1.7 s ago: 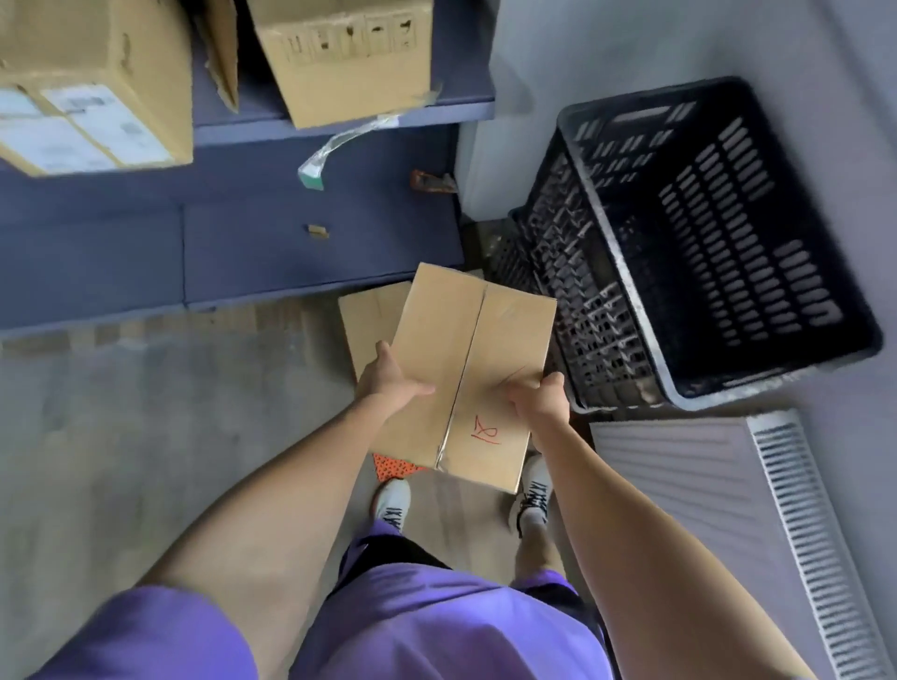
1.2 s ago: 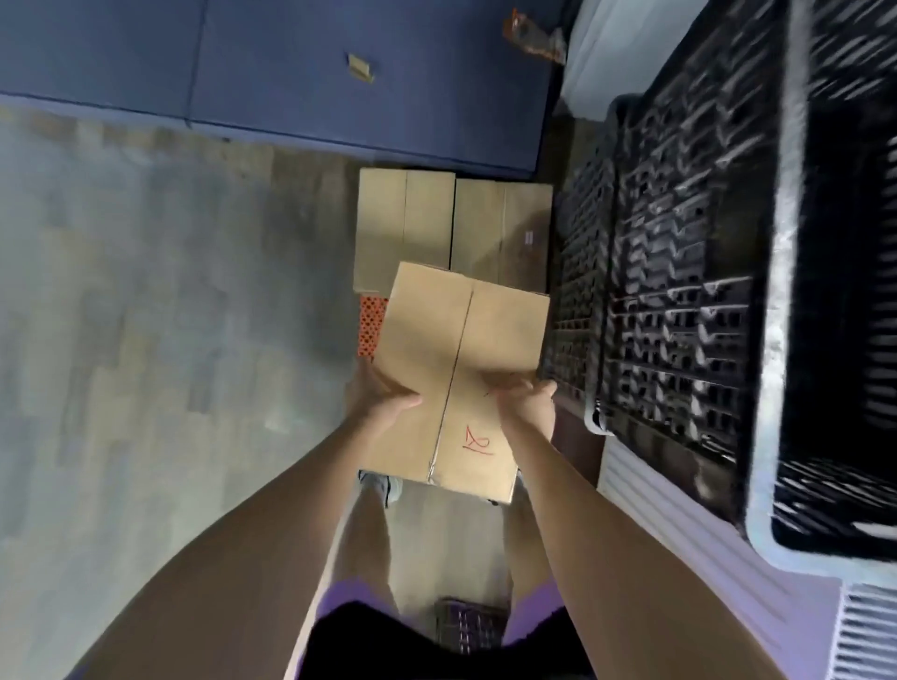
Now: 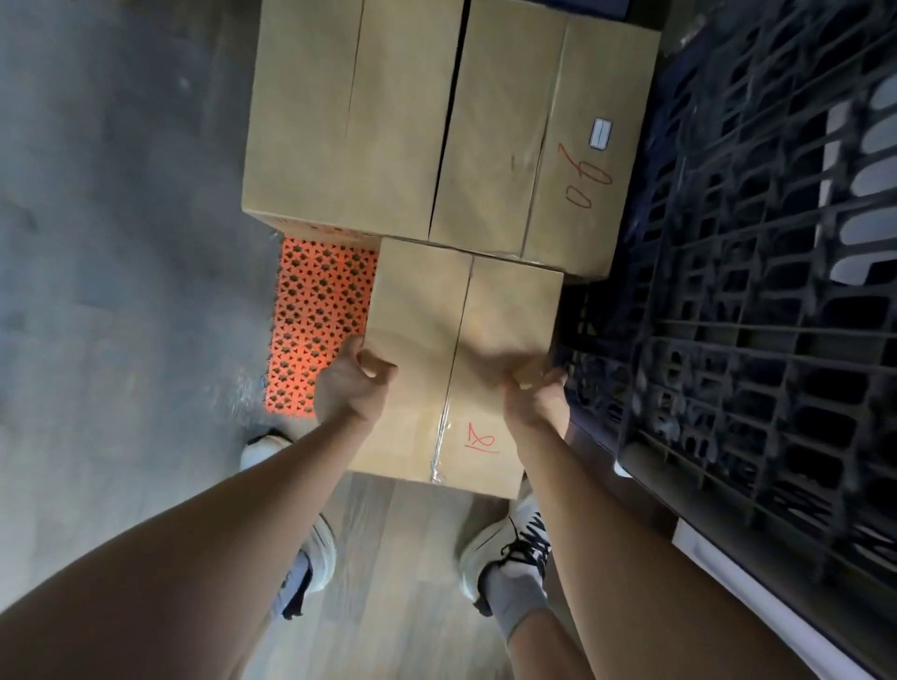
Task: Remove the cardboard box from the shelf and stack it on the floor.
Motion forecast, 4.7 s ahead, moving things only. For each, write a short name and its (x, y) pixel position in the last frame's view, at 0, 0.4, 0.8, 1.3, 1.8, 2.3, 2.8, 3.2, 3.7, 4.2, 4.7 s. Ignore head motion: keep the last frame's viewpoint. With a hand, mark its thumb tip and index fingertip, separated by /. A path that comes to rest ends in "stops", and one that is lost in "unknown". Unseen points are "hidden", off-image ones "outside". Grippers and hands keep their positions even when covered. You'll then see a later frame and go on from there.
cardboard box marked 18: (455, 365) (490, 369) (492, 370) (469, 379) stops
left hand: (392, 362)/(377, 352) (425, 373)/(407, 353) (427, 360)/(417, 353) (411, 369)/(400, 345) (125, 296)/(109, 203) unknown
right hand: (509, 370)/(546, 376) (543, 378)/(580, 390) (526, 393)/(575, 392) (495, 383)/(529, 360) (335, 346)/(415, 240) unknown

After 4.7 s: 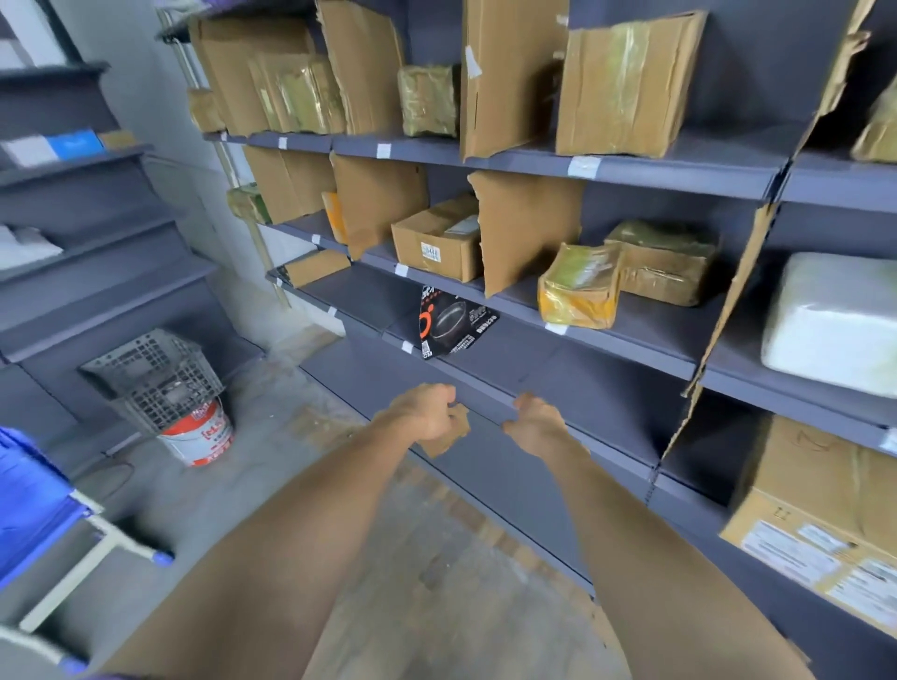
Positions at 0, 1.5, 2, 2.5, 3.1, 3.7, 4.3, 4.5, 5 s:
cardboard box with circled 12: (827, 526) (835, 522) (815, 528) (809, 531) (761, 539) outside outside outside outside
left hand: (454, 417)/(449, 407) (800, 473)/(765, 456) (828, 489)/(766, 439) (810, 500)/(738, 443) (727, 502)/(676, 444) (666, 632)/(669, 549) outside outside outside
right hand: (509, 424)/(519, 408) outside outside (873, 528)/outside (802, 540)/(880, 607) outside outside outside outside

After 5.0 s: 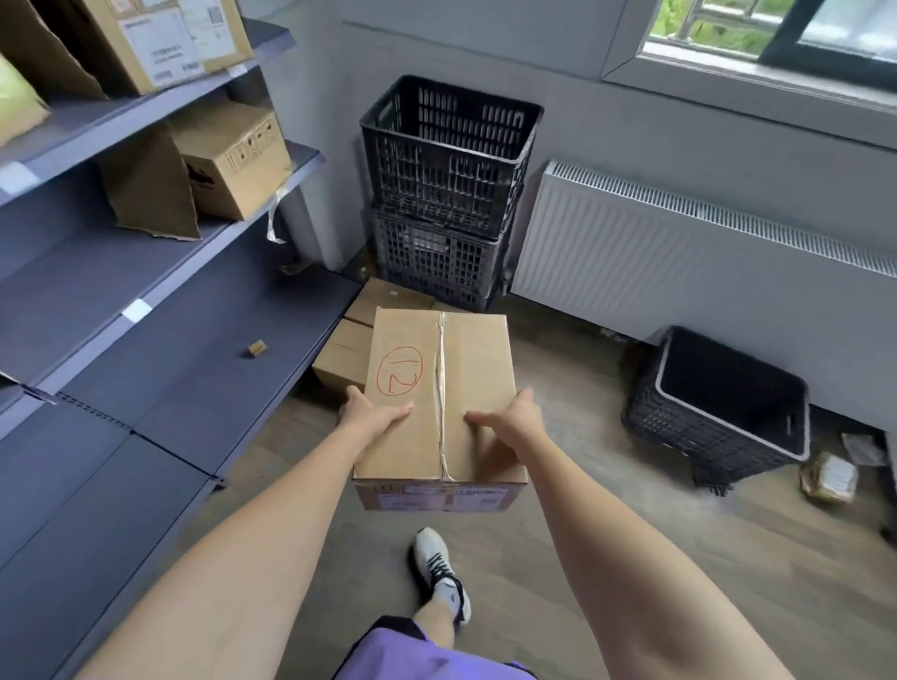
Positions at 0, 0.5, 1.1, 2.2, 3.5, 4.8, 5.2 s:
cardboard box with circled 12: (442, 407) (443, 349) (459, 301) (434, 348) (436, 377) stops
left hand: (417, 403)/(361, 395) (421, 357)/(374, 358) (451, 322)/(403, 337) (442, 362)/(424, 382) (439, 390)/(420, 404) (409, 316)/(393, 323) (386, 341)/(373, 347)
right hand: (463, 413)/(509, 402) (468, 353)/(502, 340) (483, 302)/(497, 286) (451, 340)/(456, 329) (451, 365)/(450, 357) (421, 303)/(414, 301) (397, 320)/(389, 318)

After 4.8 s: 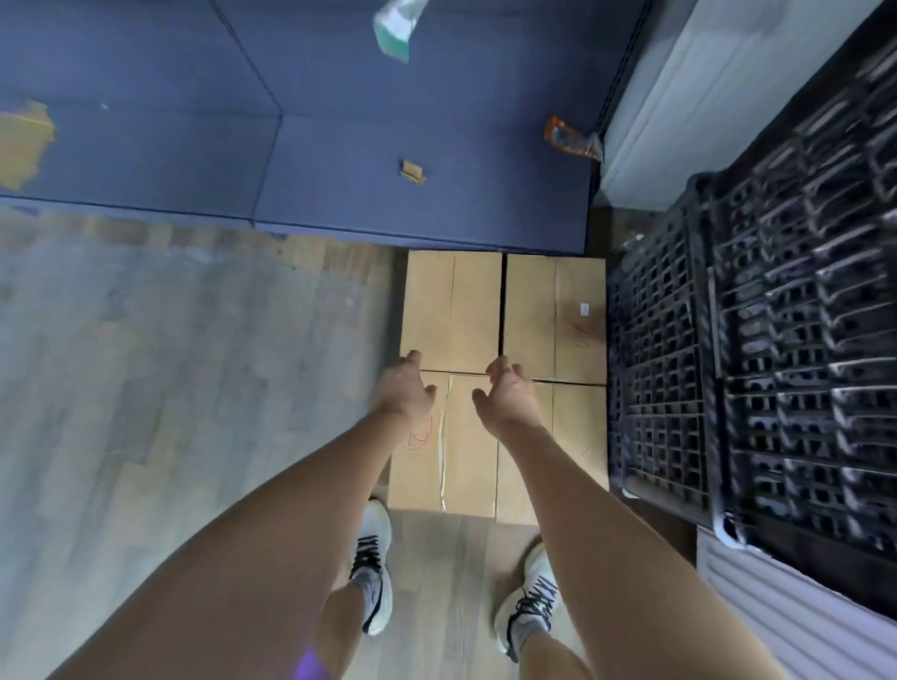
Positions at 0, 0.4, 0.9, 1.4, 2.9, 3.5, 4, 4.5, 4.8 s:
left hand: (432, 381)/(418, 355) (427, 347)/(417, 329) (427, 324)/(419, 291) (428, 326)/(426, 290) (165, 365)/(161, 311) unknown
right hand: (482, 391)/(489, 374) (471, 349)/(480, 332) (463, 339)/(482, 323) (463, 343)/(485, 325) (347, 368)/(376, 254) unknown

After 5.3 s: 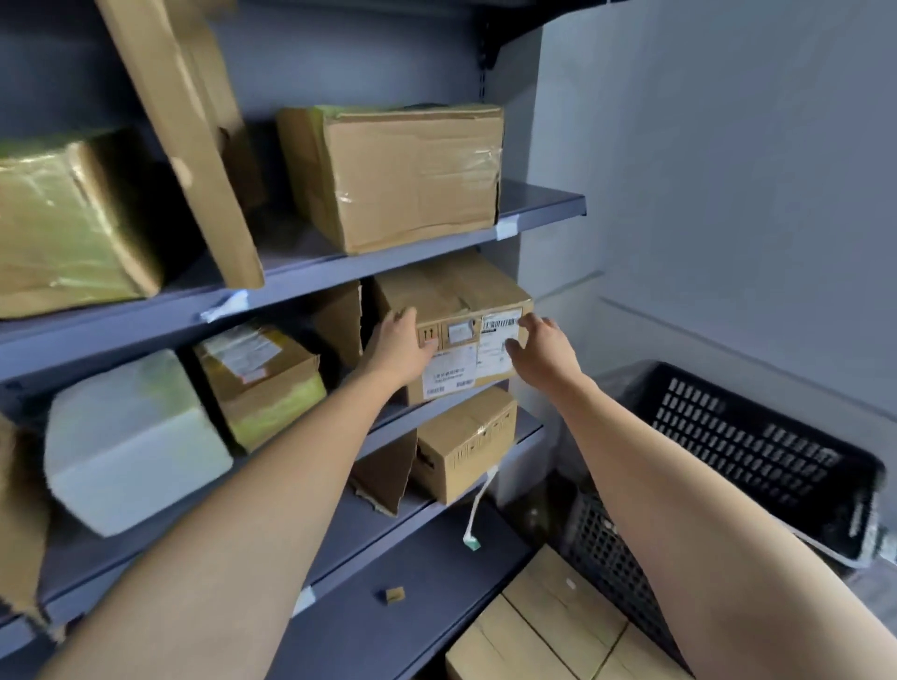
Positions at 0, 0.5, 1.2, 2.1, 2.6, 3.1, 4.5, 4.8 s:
cardboard box with white shipping labels: (455, 322) (452, 329) (469, 360) outside outside outside outside (757, 675)
left hand: (436, 338)/(417, 319) (454, 303)/(381, 295) (462, 348)/(396, 333) outside outside outside outside outside
right hand: (511, 340)/(521, 320) (482, 288)/(513, 290) (491, 343)/(534, 351) outside outside outside outside (811, 675)/(815, 630)

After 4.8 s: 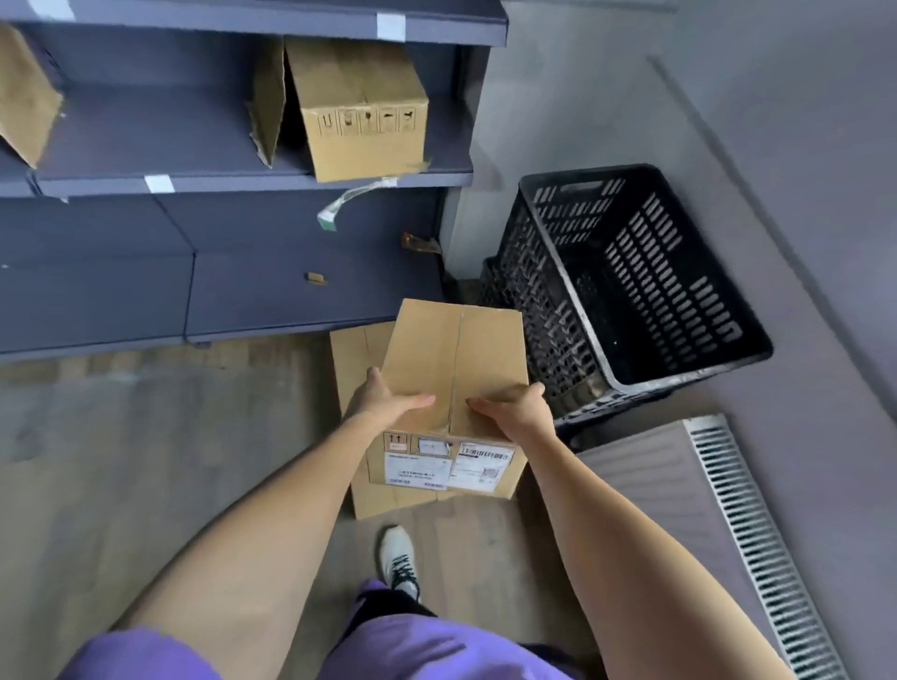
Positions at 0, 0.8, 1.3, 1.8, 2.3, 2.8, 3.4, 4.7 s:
cardboard box with white shipping labels: (451, 395) (445, 366) (439, 359) (441, 344) stops
left hand: (437, 399)/(379, 372) (455, 385)/(434, 375) (443, 381)/(396, 376) (434, 373)/(406, 361) (436, 366)/(407, 356) (427, 368)/(409, 361) (404, 321)/(386, 314) (186, 187)/(169, 164)
right hand: (470, 401)/(520, 394) (472, 371)/(498, 360) (458, 378)/(489, 359) (449, 366)/(480, 351) (459, 359)/(482, 338) (459, 363)/(474, 347) (438, 315)/(449, 297) (297, 184)/(309, 147)

